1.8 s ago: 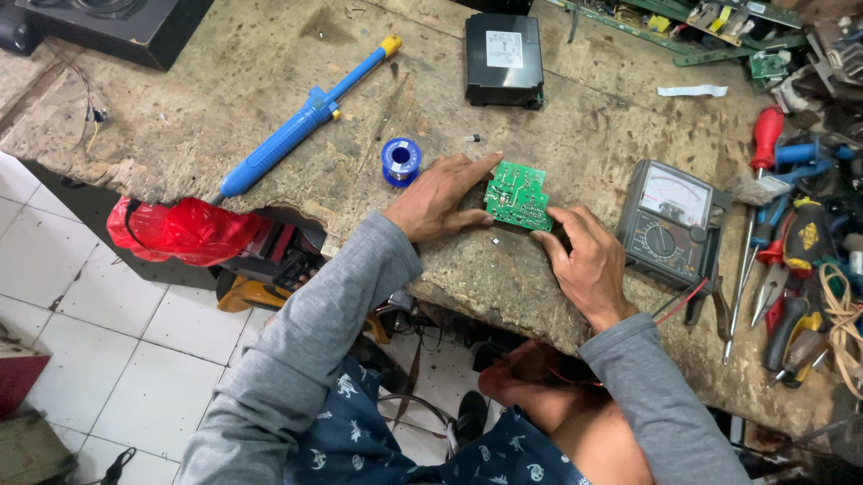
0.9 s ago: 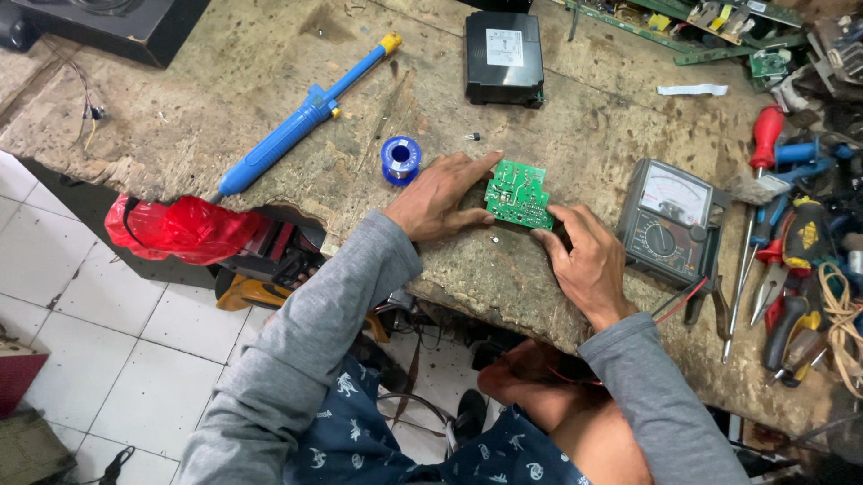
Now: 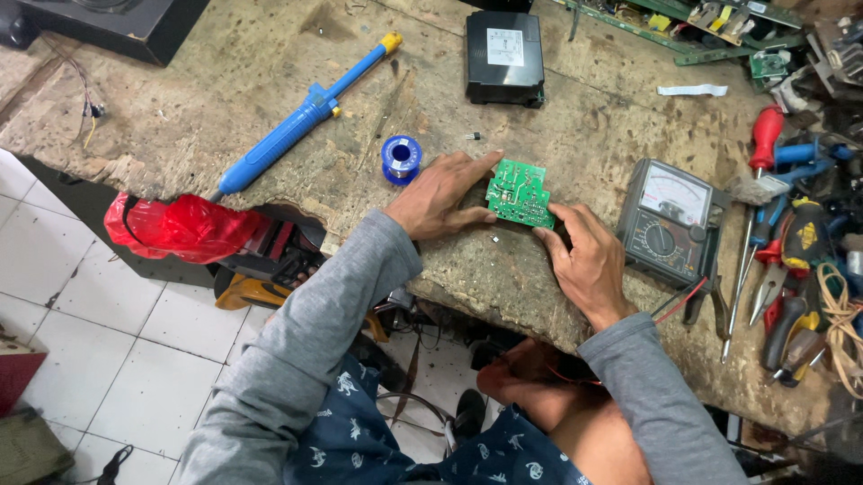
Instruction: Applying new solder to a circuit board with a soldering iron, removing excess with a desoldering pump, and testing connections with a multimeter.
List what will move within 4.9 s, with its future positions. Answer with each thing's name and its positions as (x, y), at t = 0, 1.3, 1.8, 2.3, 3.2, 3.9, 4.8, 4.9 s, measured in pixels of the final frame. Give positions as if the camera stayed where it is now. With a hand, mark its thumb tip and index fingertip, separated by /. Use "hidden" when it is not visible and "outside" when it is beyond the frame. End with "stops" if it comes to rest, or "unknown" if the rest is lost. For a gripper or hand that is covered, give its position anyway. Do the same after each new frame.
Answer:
red multimeter probe: hidden hidden hidden hidden (633, 288) (587, 210) (564, 214) (564, 213)
left hand: (494, 220)/(498, 158) (518, 264)/(532, 247) (555, 453)/(544, 442) (589, 445)/(611, 425) (484, 197)/(487, 171) (489, 214)/(499, 197) stops
right hand: (535, 228)/(548, 206) (542, 377)/(570, 378) unknown

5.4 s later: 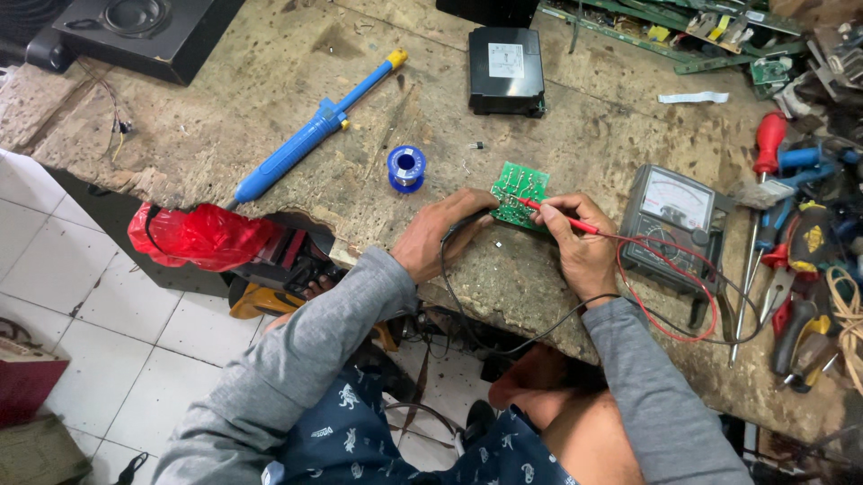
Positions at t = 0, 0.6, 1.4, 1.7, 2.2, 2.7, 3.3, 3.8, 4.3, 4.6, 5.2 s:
red multimeter probe: (560, 217) (556, 217) (559, 220) (556, 219) (557, 217) (566, 218) (552, 244) (630, 243) (630, 241) (624, 240) (619, 244)
black multimeter probe: (469, 218) (469, 219) (469, 220) (468, 220) (469, 219) (452, 201) (529, 252) (603, 246) stops
small silver metal lead: hidden hidden hidden hidden hidden hidden hidden (449, 209) (435, 197) (427, 190) (427, 190)
left hand: (490, 219)/(501, 207) (490, 218)/(501, 207) (489, 218)/(499, 208) (489, 218)/(499, 208) (489, 218)/(500, 206) (470, 196)/(477, 180) (516, 247)/(516, 231) (446, 204)/(449, 195) (438, 201)/(440, 195) (503, 256)/(491, 243) (505, 253)/(495, 238)
right hand: (545, 206)/(545, 203) (541, 206)/(540, 203) (543, 207)/(541, 204) (539, 208)/(539, 204) (542, 209)/(541, 204) (556, 207)/(546, 197) (513, 270)/(525, 233) (606, 238)/(606, 232) (608, 233)/(610, 218) (591, 236)/(612, 207) (593, 239)/(602, 230)

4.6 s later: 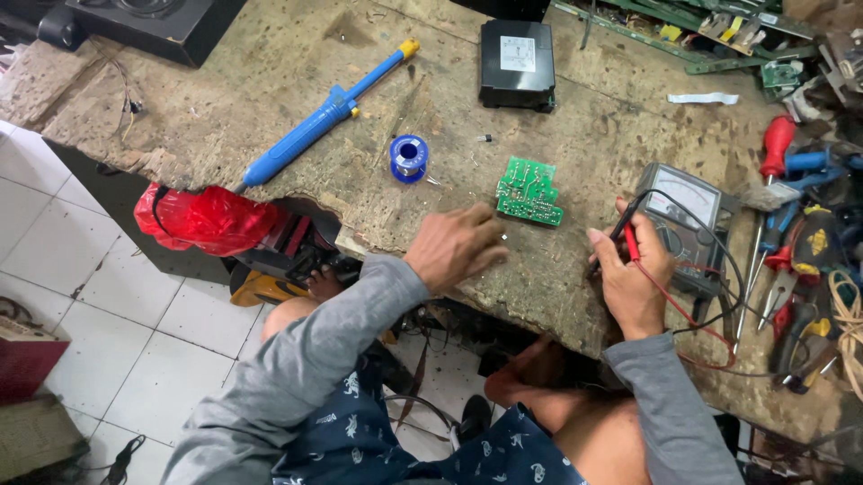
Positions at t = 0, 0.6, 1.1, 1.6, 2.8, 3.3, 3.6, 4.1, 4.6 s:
red multimeter probe: (630, 234) (625, 238) (615, 240) (601, 244) (572, 260) stops
black multimeter probe: (614, 234) (613, 239) (601, 242) (584, 250) (477, 233) stops
left hand: (509, 247)/(496, 233) (510, 244)/(500, 229) (517, 246)/(511, 243) (531, 240)/(540, 224) (503, 241)/(509, 230) stops
right hand: (597, 230)/(618, 202) (598, 232)/(608, 224) (588, 237)/(596, 230) (572, 244)/(580, 239) (553, 254)/(552, 248) (545, 255)/(542, 249) stops

